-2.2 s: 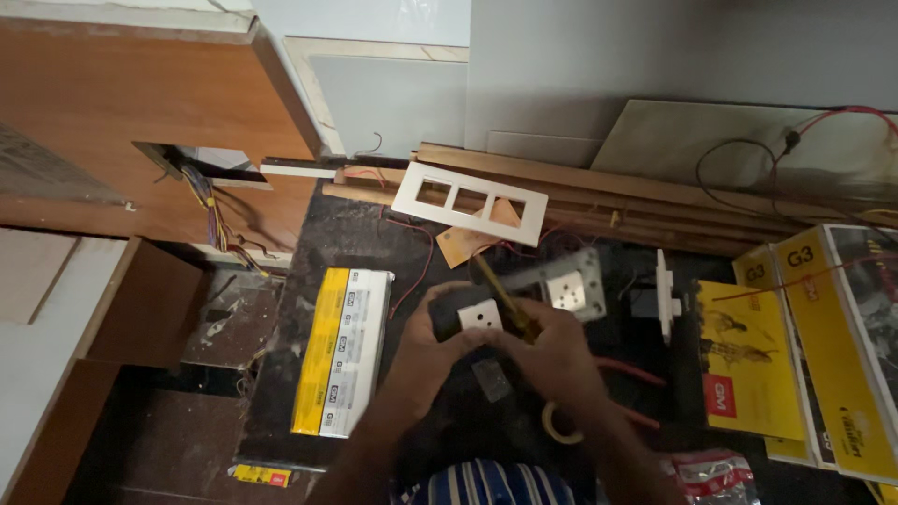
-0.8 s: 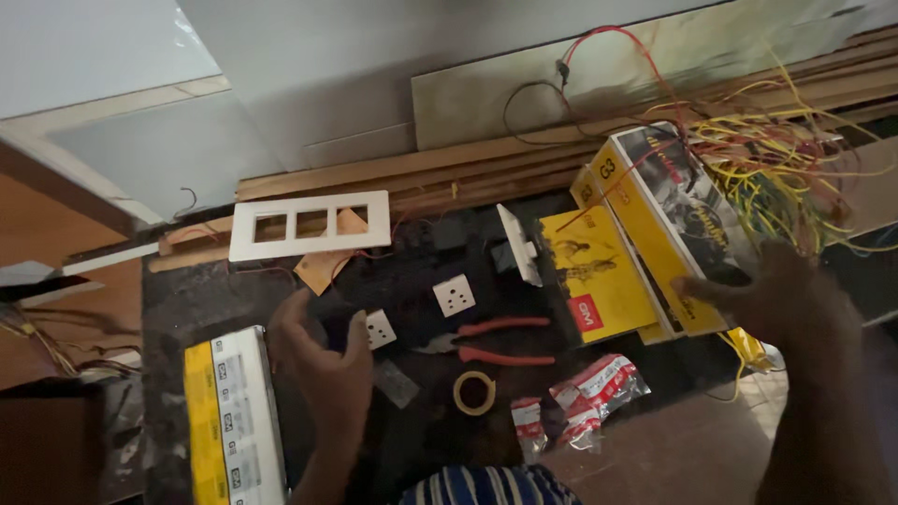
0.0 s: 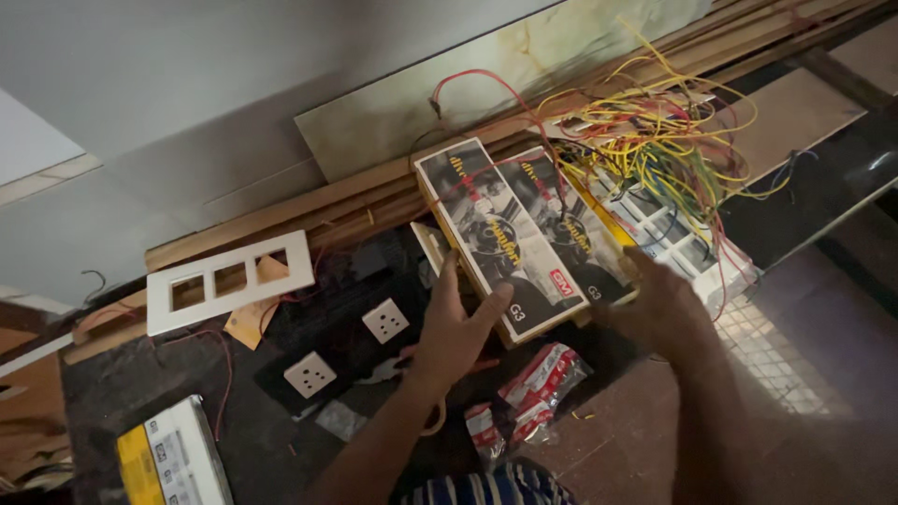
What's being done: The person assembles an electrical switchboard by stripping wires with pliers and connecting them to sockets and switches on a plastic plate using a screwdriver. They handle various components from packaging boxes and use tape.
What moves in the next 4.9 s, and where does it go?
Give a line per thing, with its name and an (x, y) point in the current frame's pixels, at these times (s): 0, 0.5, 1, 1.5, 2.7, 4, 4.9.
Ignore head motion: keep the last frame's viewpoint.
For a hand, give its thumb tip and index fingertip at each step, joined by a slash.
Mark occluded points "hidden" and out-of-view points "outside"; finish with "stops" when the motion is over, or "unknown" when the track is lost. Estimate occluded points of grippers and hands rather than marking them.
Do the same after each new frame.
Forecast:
yellow screwdriver: hidden (805, 215) (589, 262) (519, 222) (555, 223) (338, 302) (324, 366)
yellow and black G3 box with dividers: (565, 227) (635, 232) (493, 210) (504, 200) (524, 215) (489, 237) (489, 237)
yellow and black G3 box: (498, 238) (503, 223) (484, 256) (500, 259) stops
clear and yellow plastic packet: hidden hidden hidden hidden hidden (313, 353) (292, 355)
left hand: (507, 289)/(468, 249) (515, 270)/(472, 227) (505, 244)/(494, 226) (504, 236)/(503, 212) (519, 230)/(496, 213) (342, 374)/(341, 353) (278, 353)/(292, 349)
right hand: (584, 314)/(628, 245) (747, 265)/(750, 251) (531, 319)/(600, 258) (507, 251)/(577, 234) (563, 249)/(594, 247) (347, 361)/(346, 333) (346, 382)/(349, 372)

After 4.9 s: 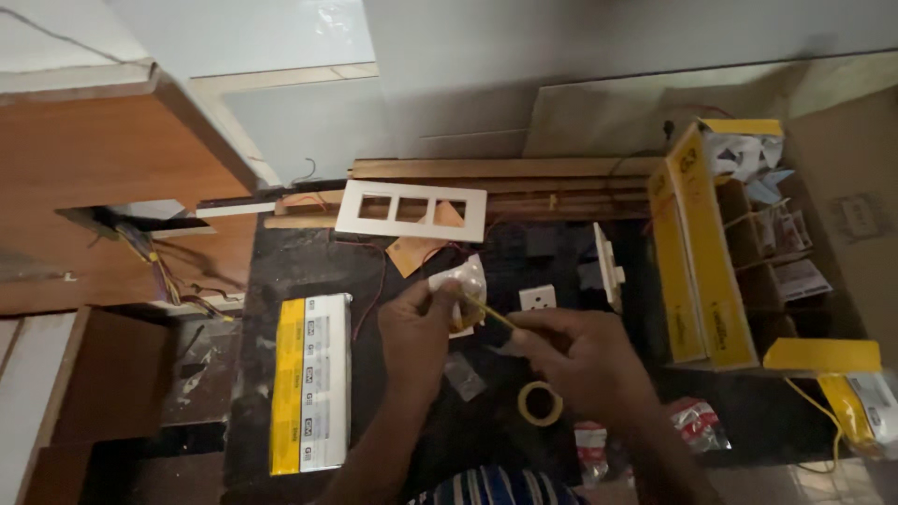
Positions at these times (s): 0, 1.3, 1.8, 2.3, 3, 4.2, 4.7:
black switchboard plate with white sockets: (508, 306) (508, 306) (508, 306) (508, 306) (508, 306) (508, 306) (483, 318)
yellow screwdriver: (491, 313) (513, 298) (541, 285) (544, 285) (553, 288) (512, 296) (537, 293)
clear and yellow plastic packet: (462, 292) (474, 336) (485, 319) (489, 313) (498, 317) (549, 433) (549, 433)
white switch module: hidden hidden hidden (501, 314) (501, 335) (507, 324) (520, 318)
small QR code card: hidden hidden (454, 290) (392, 294) (378, 278) stops
left hand: (453, 285)/(461, 286) (466, 302)/(466, 310) (473, 313)/(472, 302) (375, 290)/(382, 298) (490, 341)/(486, 317) (423, 306)/(420, 309) (422, 312)/(417, 326)
right hand: (512, 335)/(509, 326) (486, 360)/(477, 340) (497, 326)/(499, 318) (516, 318)/(518, 322) (527, 325)/(519, 334) (505, 342)/(497, 335) (517, 333)/(521, 326)

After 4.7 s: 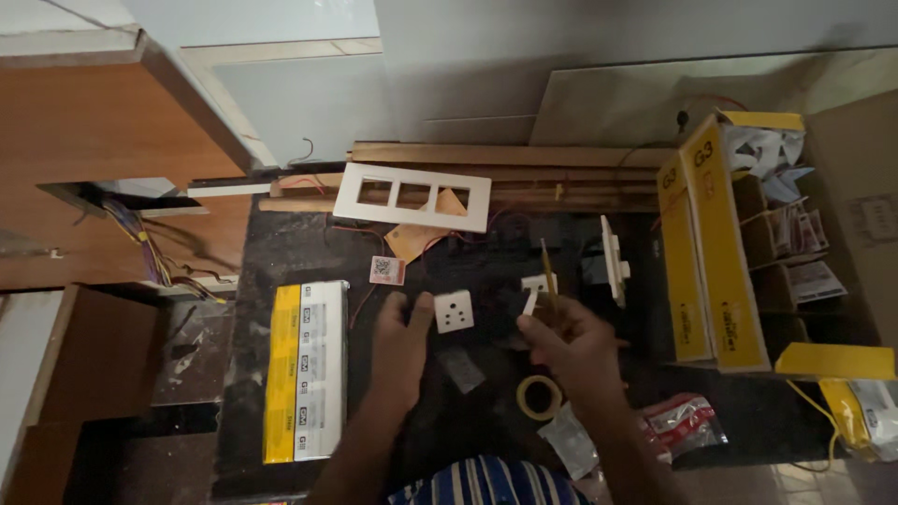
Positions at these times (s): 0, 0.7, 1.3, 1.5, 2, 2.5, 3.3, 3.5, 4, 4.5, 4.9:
black switchboard plate with white sockets: (492, 304) (499, 292) (494, 287) (500, 295) (503, 299) (515, 329) (494, 340) (493, 340) (490, 336) (501, 333) (501, 333)
yellow screwdriver: (549, 278) (504, 286) (574, 293) (598, 280) (595, 277) (599, 291) (573, 324) (571, 322) (598, 279) (866, 185) (805, 119)
white switch module: (530, 303) (514, 286) (508, 281) (513, 287) (515, 295) (528, 327) (503, 341) (501, 340) (495, 336) (506, 331) (506, 331)
left hand: (429, 296)/(423, 309) (433, 294)/(432, 295) (420, 292)/(418, 268) (423, 293)/(427, 277) (432, 285)/(419, 265) (453, 309)/(441, 295) (437, 315)/(423, 303) (434, 316)/(425, 311) (421, 307)/(415, 303) (385, 275)/(380, 272) (429, 298)/(427, 296)
right hand: (527, 318)/(531, 311) (509, 307)/(525, 290) (502, 306)/(577, 275) (510, 308)/(603, 266) (511, 304)/(568, 290) (540, 313)/(564, 319) (551, 356)/(561, 361) (554, 357)/(562, 362) (587, 314)/(601, 298) (800, 189)/(826, 180) (766, 146)/(800, 150)

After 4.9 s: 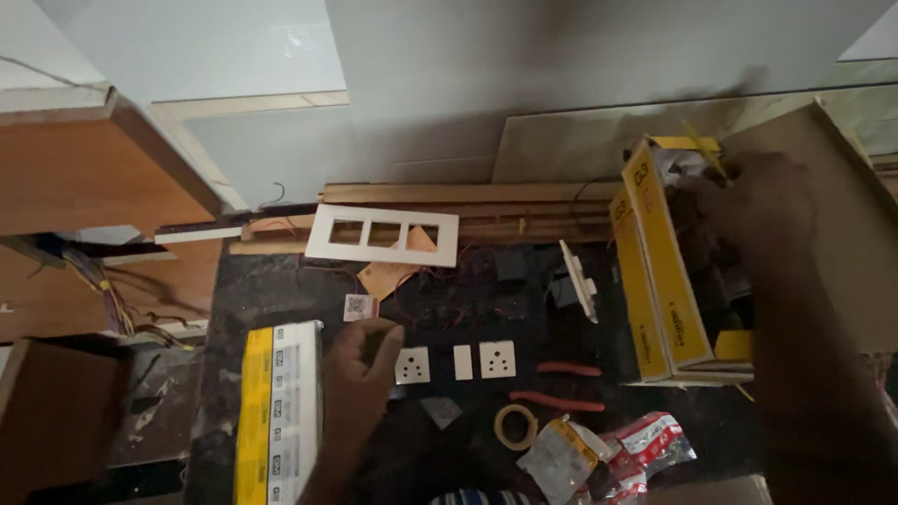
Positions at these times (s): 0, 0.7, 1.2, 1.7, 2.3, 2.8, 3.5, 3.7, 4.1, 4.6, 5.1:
yellow screwdriver: (713, 161) (716, 154) (861, 129) (484, 275) (479, 346) (500, 327) (477, 320) (493, 311) (520, 306) (530, 294) (568, 318)
white printed plastic packet: hidden hidden (765, 151) (456, 338) (444, 327) (440, 332) (441, 344) (449, 336) (468, 337) (465, 327) (564, 344)
white switch module: hidden hidden hidden hidden hidden hidden hidden hidden (450, 329) (407, 322) (378, 337)
left hand: (397, 333)/(396, 331) (398, 331)/(398, 331) (409, 342)/(404, 341) (462, 330)/(478, 324) (436, 314)/(437, 308) (430, 319)/(426, 310) (440, 320)/(432, 324) (436, 325)/(419, 317) (448, 331)/(454, 322) (373, 309)/(403, 302) (361, 312)/(381, 298)
right hand: (684, 184)/(713, 187) (733, 188)/(748, 181) (805, 172)/(821, 161) (490, 310)/(490, 309) (497, 360)/(489, 345) (520, 335)/(521, 328) (470, 371)/(467, 346) (478, 356)/(476, 336) (487, 343)/(493, 345) (494, 328)/(495, 334) (595, 341)/(600, 353)

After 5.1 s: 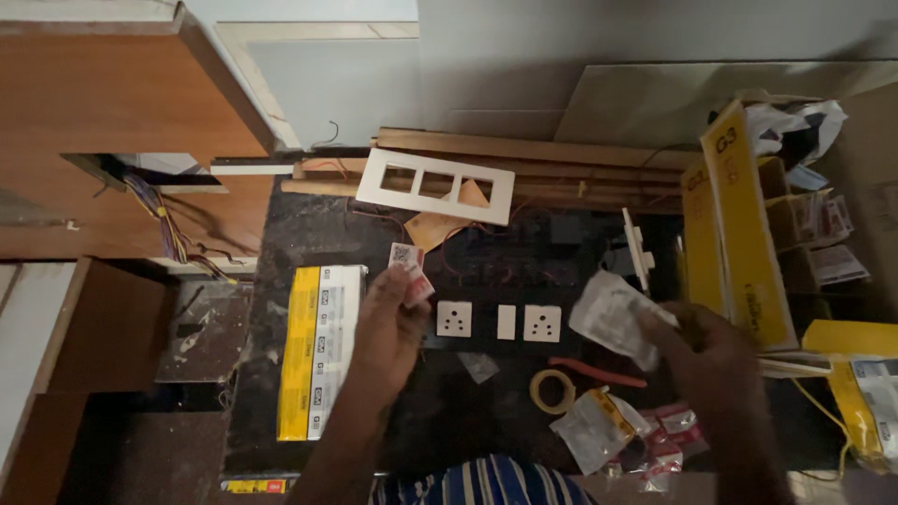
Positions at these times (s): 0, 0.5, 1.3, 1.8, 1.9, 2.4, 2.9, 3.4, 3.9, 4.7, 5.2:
black switchboard plate with white sockets: (498, 321) (498, 321) (498, 321) (498, 321) (498, 321) (497, 321) (500, 317) (484, 277) (481, 232) stops
yellow screwdriver: (614, 288) (651, 314) (641, 309) (518, 267) (528, 262) (524, 265) (520, 280) (516, 248) (498, 225) (502, 229) (530, 229)
white switch module: (507, 323) (507, 323) (507, 323) (507, 323) (507, 323) (507, 323) (501, 286) (496, 252) (492, 221) (488, 230) (486, 230)
white printed plastic packet: (617, 318) (611, 353) (625, 400) stops
white switch module: (411, 296) (395, 262) (417, 271) (496, 293) (496, 287) (514, 293) (519, 305) (500, 265) (480, 234) stops
small red and white card: (418, 289) (425, 287) (438, 282) stops
left hand: (394, 270)/(415, 257) (409, 268)/(395, 244) (411, 265)/(411, 263) (473, 323)/(483, 283) (466, 309)/(467, 273) (450, 292)/(442, 274) (461, 291)/(447, 299) (408, 256)/(422, 264) (411, 218)/(423, 224) (410, 220)/(431, 226) (400, 220)/(434, 229)
right hand: (643, 315)/(646, 327) (624, 343)/(638, 356) (616, 368)/(640, 354) (486, 303)/(486, 286) (499, 298)/(499, 278) (502, 296)/(508, 282) (504, 304)/(509, 294) (496, 283)/(502, 267) (472, 253)/(498, 242) (470, 252)/(501, 243) (477, 248)/(510, 251)

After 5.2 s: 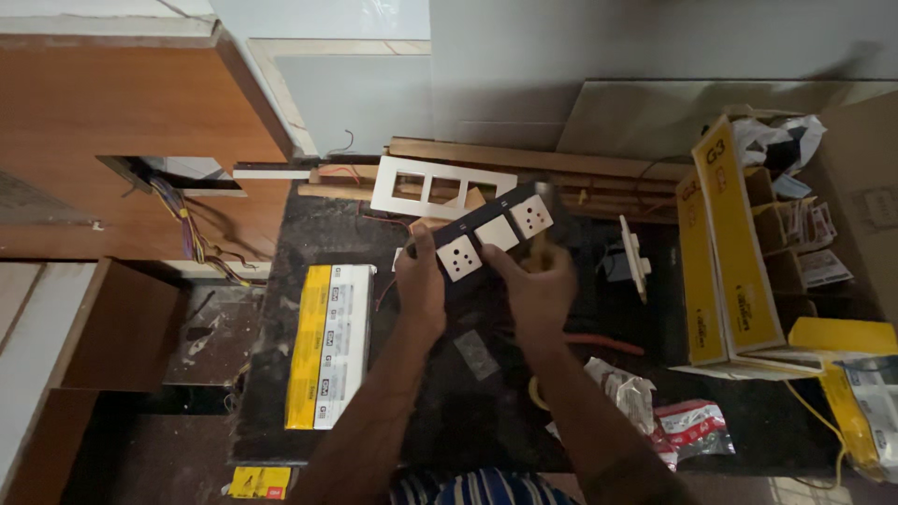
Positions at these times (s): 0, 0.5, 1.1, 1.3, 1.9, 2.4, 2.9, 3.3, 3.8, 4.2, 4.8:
black switchboard plate with white sockets: (494, 237) (502, 239) (511, 253) (516, 260) (517, 264) (517, 263) (516, 251) (475, 207) (463, 214) (458, 217) (478, 231)
yellow screwdriver: (539, 236) (546, 238) (563, 256) (566, 262) (528, 249) (511, 251) (500, 255) (551, 252) (537, 229) (541, 232) (539, 242)
white switch module: (502, 233) (510, 233) (525, 249) (531, 255) hidden hidden (524, 245) (475, 203) (466, 208) (461, 210) (484, 226)
white switch module: (488, 237) (493, 242) (508, 260) (513, 265) (514, 259) (506, 264) (505, 251) (514, 241) (521, 244) (526, 247) (503, 249)
left hand: (418, 226)/(448, 235) (422, 231)/(454, 236) (489, 250)/(487, 239) (494, 253)/(490, 243) (494, 254)/(487, 253) (490, 256)/(488, 249) (478, 252)/(473, 243) (448, 242)/(472, 228) (445, 252)/(432, 219) (412, 234)/(428, 231) (440, 232)/(447, 232)
right hand: (489, 253)/(520, 257) (489, 256)/(505, 260) (512, 253)/(517, 268) (516, 254)/(515, 269) (510, 257)/(529, 250) (505, 265)/(518, 259) (508, 274)/(515, 265) (536, 266)/(543, 264) (517, 254)/(547, 240) (520, 247)/(533, 239) (509, 260)/(510, 248)

